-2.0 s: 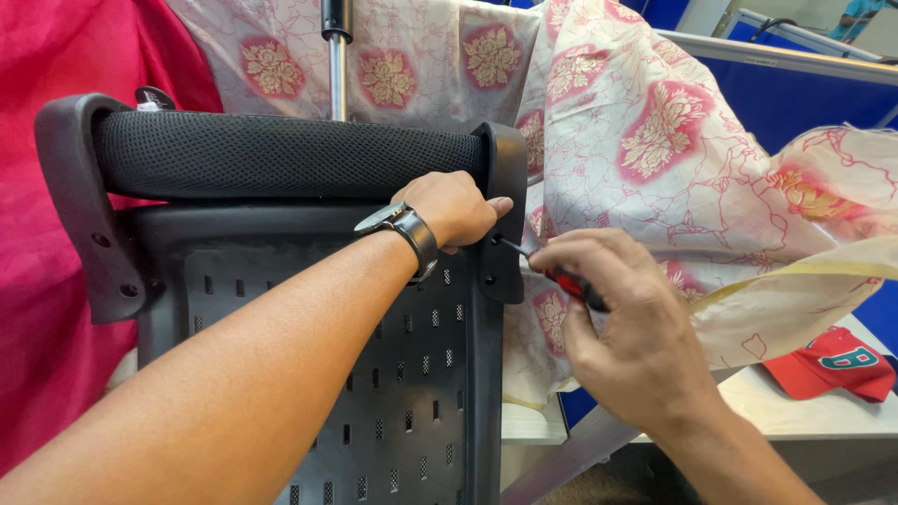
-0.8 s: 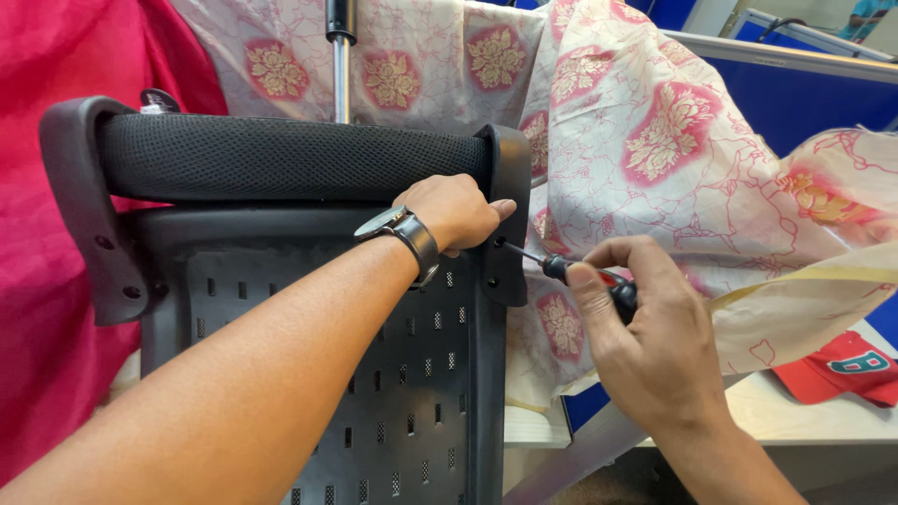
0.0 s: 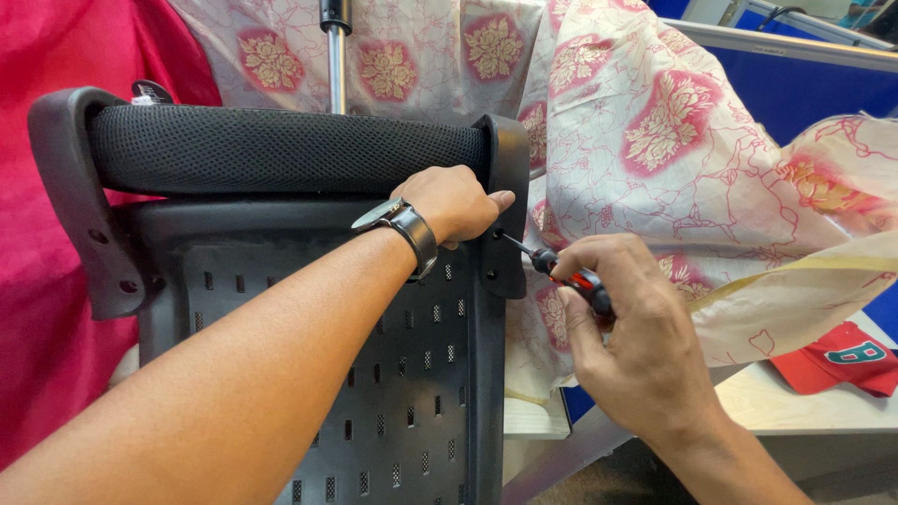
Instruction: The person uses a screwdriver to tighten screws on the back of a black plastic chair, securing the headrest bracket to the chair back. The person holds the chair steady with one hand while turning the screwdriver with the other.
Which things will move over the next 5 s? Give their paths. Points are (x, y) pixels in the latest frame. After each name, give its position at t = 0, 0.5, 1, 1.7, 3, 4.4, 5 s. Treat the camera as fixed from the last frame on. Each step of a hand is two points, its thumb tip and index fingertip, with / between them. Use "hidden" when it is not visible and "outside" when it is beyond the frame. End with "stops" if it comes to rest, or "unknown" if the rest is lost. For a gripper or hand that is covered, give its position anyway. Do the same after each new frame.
red and black screwdriver: (563, 271) (575, 261) (573, 257) (579, 277) (563, 244) (576, 258) (555, 276)
left hand: (511, 195)/(463, 220) (514, 195)/(465, 224) (511, 195)/(464, 225) (511, 196)/(463, 222) (506, 192)/(475, 211) (506, 219)/(470, 206) (502, 218)/(467, 200)
right hand: (566, 293)/(570, 267) (591, 259)/(607, 245) (581, 254)/(583, 238) (584, 292)/(591, 265) (562, 262)/(551, 237) (585, 272)/(598, 243) (556, 302)/(558, 280)

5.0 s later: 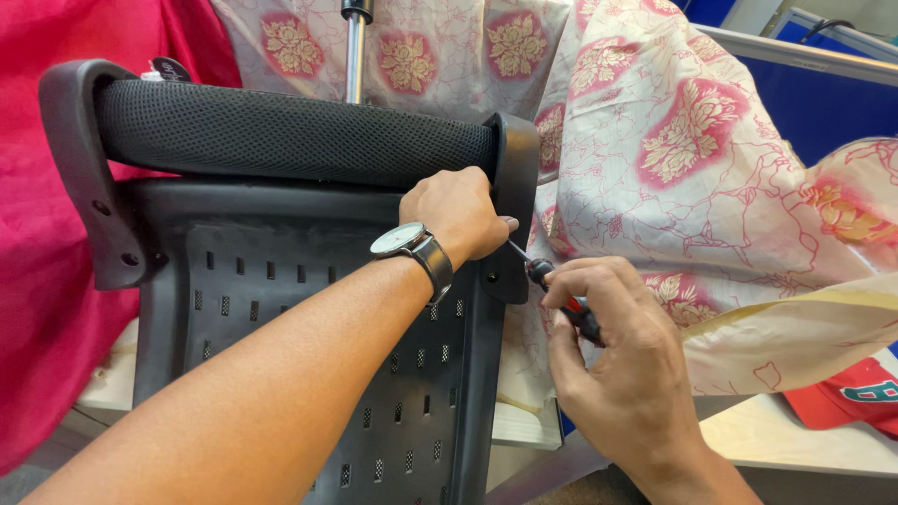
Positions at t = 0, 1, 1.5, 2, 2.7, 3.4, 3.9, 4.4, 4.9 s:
red and black screwdriver: (558, 290) (550, 274) (570, 267) (565, 257) (570, 260) (563, 284) (560, 277) (588, 260) (579, 277)
left hand: (513, 225)/(479, 204) (512, 218)/(479, 201) (509, 215)/(479, 200) (510, 219)/(480, 205) (512, 221)/(479, 206) (472, 217)/(485, 206) (479, 226)/(477, 209) (524, 228)/(488, 214) (517, 213)/(482, 215)
right hand: (557, 318)/(560, 295) (546, 285)/(543, 266) (601, 254)/(614, 246) (581, 256)/(585, 235) (581, 278)/(585, 245) (575, 304)/(579, 278) (577, 289)/(584, 268) (612, 255)/(625, 237) (608, 291)/(624, 274)

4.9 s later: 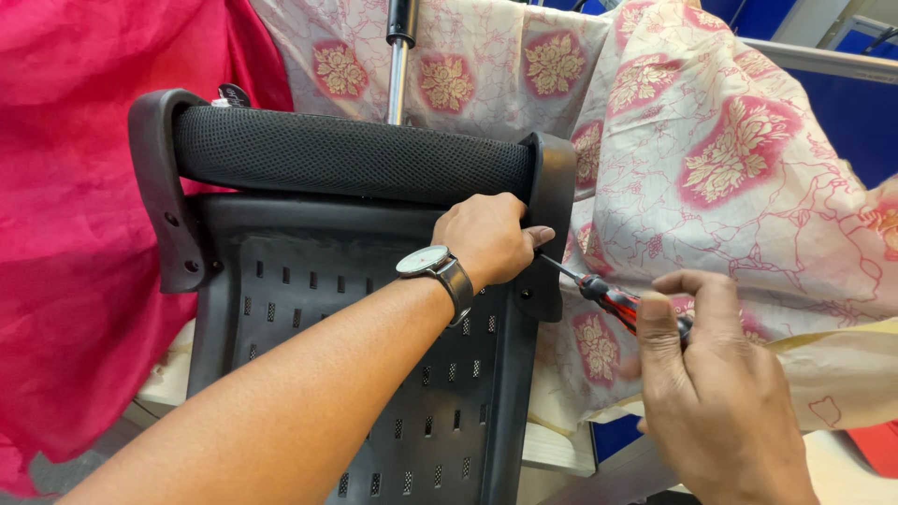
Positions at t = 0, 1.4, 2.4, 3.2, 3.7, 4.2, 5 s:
red and black screwdriver: (615, 300) (588, 332) (584, 337) (592, 344) (579, 344) (568, 351) (593, 337)
left hand: (552, 233)/(517, 234) (543, 229)/(527, 227) (541, 231)/(523, 229) (535, 245)/(525, 222) stops
right hand: (644, 316)/(663, 299) (607, 324)/(574, 345) (611, 325)/(575, 347) (611, 335)/(555, 340) (595, 326)/(557, 345) (581, 333)/(547, 355) (610, 310)/(557, 338)

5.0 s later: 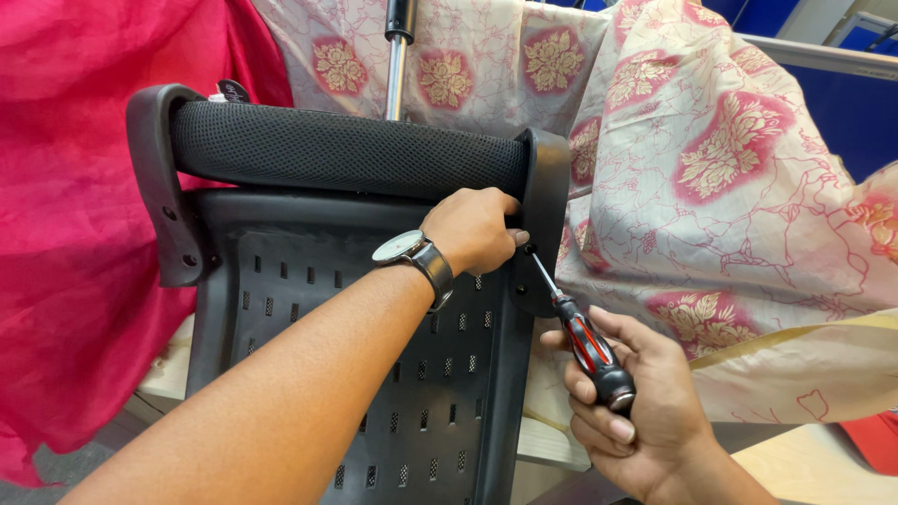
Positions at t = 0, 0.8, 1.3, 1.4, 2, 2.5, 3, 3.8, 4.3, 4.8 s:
red and black screwdriver: (579, 330) (574, 341) (592, 322) (592, 324) (569, 331) (604, 316) (604, 288) stops
left hand: (526, 236)/(517, 215) (526, 237)/(517, 216) (527, 237)/(518, 214) (527, 237)/(517, 219) (543, 235)/(513, 215) (538, 221)/(510, 216) stops
right hand: (596, 303)/(544, 331) (590, 326)/(557, 350) (606, 299)/(575, 322) (596, 306)/(572, 322) (576, 309)/(543, 322) (603, 327)/(629, 309) (600, 299)/(637, 273) (577, 303)/(617, 256) (601, 288)/(633, 277) (594, 298)/(631, 289)

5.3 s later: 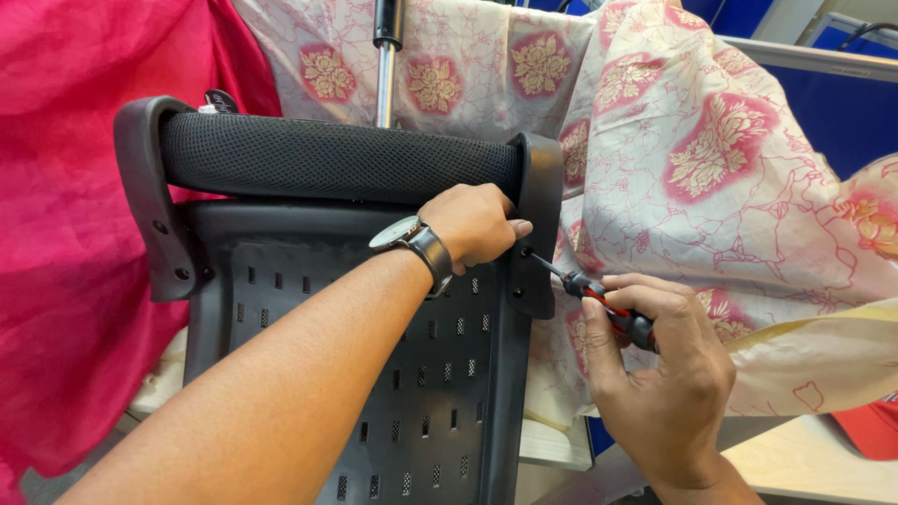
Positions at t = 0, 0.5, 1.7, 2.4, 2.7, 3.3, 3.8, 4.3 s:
red and black screwdriver: (593, 295) (596, 282) (584, 277) (598, 278) (592, 271) (587, 285) (584, 283) (598, 267)
right hand: (590, 300)/(618, 295) (605, 285)/(630, 262) (598, 301)/(593, 266) (614, 280)/(630, 253) (599, 275)/(614, 254) (592, 302)/(602, 270) (579, 303)/(598, 271) (620, 291)/(612, 262)

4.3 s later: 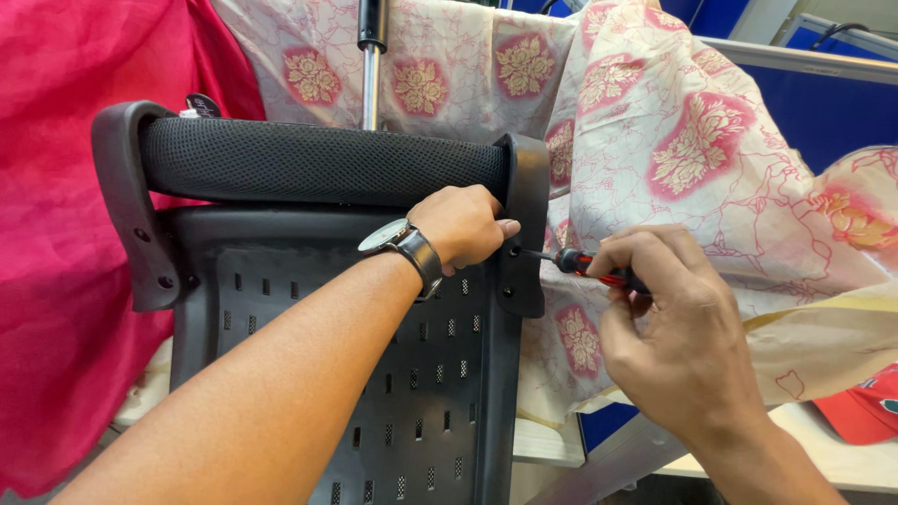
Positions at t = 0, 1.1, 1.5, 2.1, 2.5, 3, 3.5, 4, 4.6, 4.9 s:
red and black screwdriver: (588, 265) (578, 277) (562, 281) (588, 285) (594, 286) (609, 297) (598, 303) (606, 291) (599, 282) (577, 285)
left hand: (519, 225)/(495, 231) (519, 225)/(497, 230) (518, 224)/(495, 230) (520, 226)/(499, 229) (485, 240)/(501, 220) (494, 254)/(492, 238) (512, 260)/(490, 233) (510, 251)/(489, 232) (507, 259)/(494, 237) (503, 257)/(492, 237)
right hand: (610, 289)/(602, 261) (591, 300)/(599, 273) (571, 306)/(579, 260) (565, 275)/(574, 262) (577, 287)/(600, 275) (592, 294)/(618, 286) (614, 293)/(656, 281) (628, 284)/(665, 280) (614, 282)/(645, 272) (574, 295)/(609, 272)

